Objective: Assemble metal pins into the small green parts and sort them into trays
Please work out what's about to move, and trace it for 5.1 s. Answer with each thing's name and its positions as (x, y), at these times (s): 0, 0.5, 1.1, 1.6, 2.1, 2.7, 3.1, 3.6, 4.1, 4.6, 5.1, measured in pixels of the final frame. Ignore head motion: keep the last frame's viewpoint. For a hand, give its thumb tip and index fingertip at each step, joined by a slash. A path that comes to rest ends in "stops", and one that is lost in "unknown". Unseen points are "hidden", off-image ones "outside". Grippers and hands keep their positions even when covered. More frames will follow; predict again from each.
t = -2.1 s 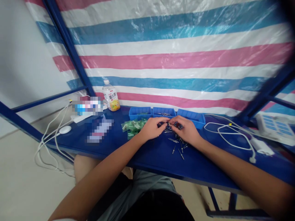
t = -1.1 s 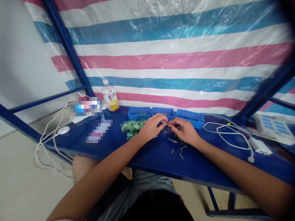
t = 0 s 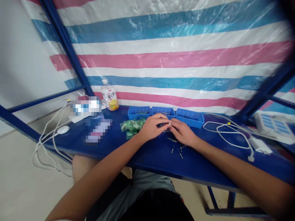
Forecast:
metal pin: (169, 124) (168, 122) (169, 122) (169, 123) (169, 122) (168, 122) (168, 112) hidden hidden hidden hidden
left hand: (169, 124)/(172, 124) (169, 124)/(170, 123) (169, 124)/(171, 122) (169, 125)/(171, 124) (168, 123)/(170, 123) (167, 122)/(168, 123) (169, 134)/(169, 126) (164, 130)/(165, 129) (161, 121)/(164, 120) (161, 121)/(164, 113) (163, 123)/(166, 115)
right hand: (169, 127)/(167, 130) (169, 127)/(171, 133) (169, 128)/(169, 133) (170, 126)/(168, 128) (168, 127)/(170, 133) (169, 125)/(167, 127) (170, 114)/(168, 121) (168, 132)/(165, 129) (166, 133)/(161, 129) (164, 135)/(159, 134) (168, 131)/(165, 132)

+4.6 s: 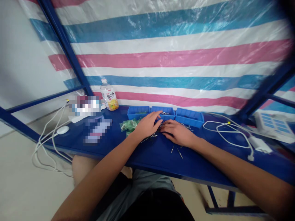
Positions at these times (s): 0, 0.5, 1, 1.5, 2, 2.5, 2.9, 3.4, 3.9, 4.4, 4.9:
metal pin: hidden hidden (164, 125) (168, 121) (167, 122) (165, 124) (168, 124) (169, 123) (168, 123) (169, 123) (177, 116)
left hand: (161, 121)/(164, 112) (163, 122)/(166, 115) (164, 122)/(166, 117) (165, 125)/(170, 120) (166, 124)/(169, 121) (162, 125)/(165, 122) (166, 125)/(171, 122) (168, 125)/(173, 119) (167, 122)/(170, 121) (168, 123)/(170, 122) (165, 122)/(166, 121)
right hand: (164, 135)/(158, 134) (168, 131)/(164, 132) (168, 129)/(166, 129) (172, 123)/(170, 122) (170, 125)/(168, 124) (167, 127)/(166, 126) (169, 126)/(168, 125) (170, 125)/(169, 128) (168, 125)/(167, 127) (169, 125)/(167, 128) (179, 113)/(175, 120)

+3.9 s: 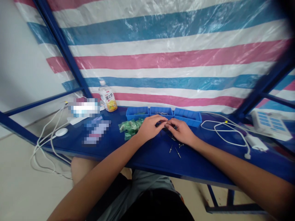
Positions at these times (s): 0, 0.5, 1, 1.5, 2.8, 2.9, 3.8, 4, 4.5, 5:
metal pin: (166, 123) (167, 123) (175, 116) hidden hidden hidden hidden hidden hidden hidden
right hand: (167, 125)/(166, 127) (167, 125)/(166, 128) (177, 113)/(174, 120) (164, 134)/(157, 133) (165, 134)/(162, 136) (164, 134)/(161, 135) (169, 124)/(168, 116) (168, 124)/(168, 117) (167, 126)/(167, 125) (168, 125)/(168, 115)

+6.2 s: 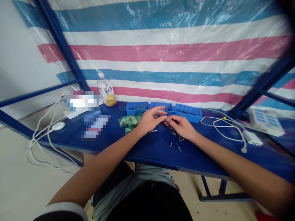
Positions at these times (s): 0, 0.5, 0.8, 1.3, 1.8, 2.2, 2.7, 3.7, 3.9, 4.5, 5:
metal pin: (166, 118) (174, 111) hidden hidden hidden hidden hidden hidden hidden hidden hidden
left hand: (166, 117)/(167, 108) (166, 119)/(169, 115) (167, 123)/(170, 121) (166, 124)/(169, 120) (166, 122)/(169, 118) (165, 120)/(172, 115) (164, 119)/(166, 120) (164, 118)/(166, 118) (164, 120)/(166, 120) (165, 122)/(162, 117) (166, 118)/(164, 113)
right hand: (166, 120)/(164, 123) (177, 109)/(175, 112) (171, 119)/(173, 118) (171, 126)/(168, 124) (170, 120)/(167, 120) (169, 122)/(166, 120) (170, 119)/(169, 112) (170, 119)/(168, 114) (169, 120)/(167, 114) (168, 121)/(167, 120) (167, 121)/(165, 122)

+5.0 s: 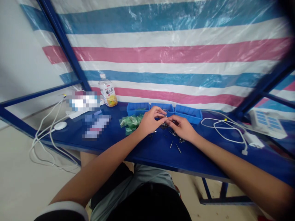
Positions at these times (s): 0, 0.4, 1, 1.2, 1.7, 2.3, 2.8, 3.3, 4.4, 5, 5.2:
metal pin: (166, 119) (168, 118) (167, 111) hidden hidden hidden hidden hidden hidden hidden hidden
metal pin: hidden hidden hidden hidden (162, 124) (166, 117) (166, 119) (167, 119) (169, 119) (170, 122) (170, 123)
left hand: (166, 119)/(164, 114) (167, 119)/(169, 118) (158, 115)/(161, 112) (156, 114)/(161, 111) (160, 116)/(162, 111) (164, 118)/(167, 116) (165, 121)/(171, 116) (165, 119)/(168, 117) (169, 119)/(171, 117) (170, 123)/(173, 119) (171, 123)/(173, 120)
right hand: (167, 122)/(166, 123) (168, 121)/(167, 122) (168, 112)/(168, 118) (163, 125)/(163, 125) (167, 127)/(163, 126) (169, 120)/(167, 119) (169, 120)/(170, 120) (168, 121)/(172, 119) (169, 120)/(168, 126) (168, 123)/(170, 130) (168, 124)/(174, 131)

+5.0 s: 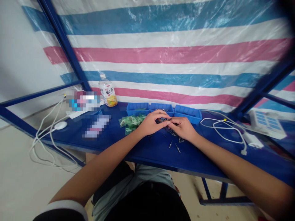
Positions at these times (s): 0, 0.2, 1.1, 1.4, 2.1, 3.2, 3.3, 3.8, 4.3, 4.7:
metal pin: (170, 122) (170, 123) (168, 120) (169, 119) (175, 112) hidden hidden hidden hidden hidden
metal pin: hidden hidden hidden hidden hidden hidden (165, 124) (166, 118) stops
left hand: (169, 123)/(172, 119) (170, 122)/(172, 120) (168, 120)/(169, 119) (168, 121)/(170, 119) (162, 113)/(164, 112) (163, 115)/(166, 114) (164, 116)/(166, 114) (166, 120)/(168, 114) (165, 118)/(167, 117) (166, 119)/(169, 114)
right hand: (167, 123)/(169, 130) (167, 124)/(173, 131) (167, 122)/(169, 128) (169, 121)/(166, 121) (180, 108)/(177, 114) (170, 128)/(166, 128) (170, 127)/(166, 127) (170, 121)/(168, 119) (168, 121)/(168, 120) (166, 124)/(164, 123)

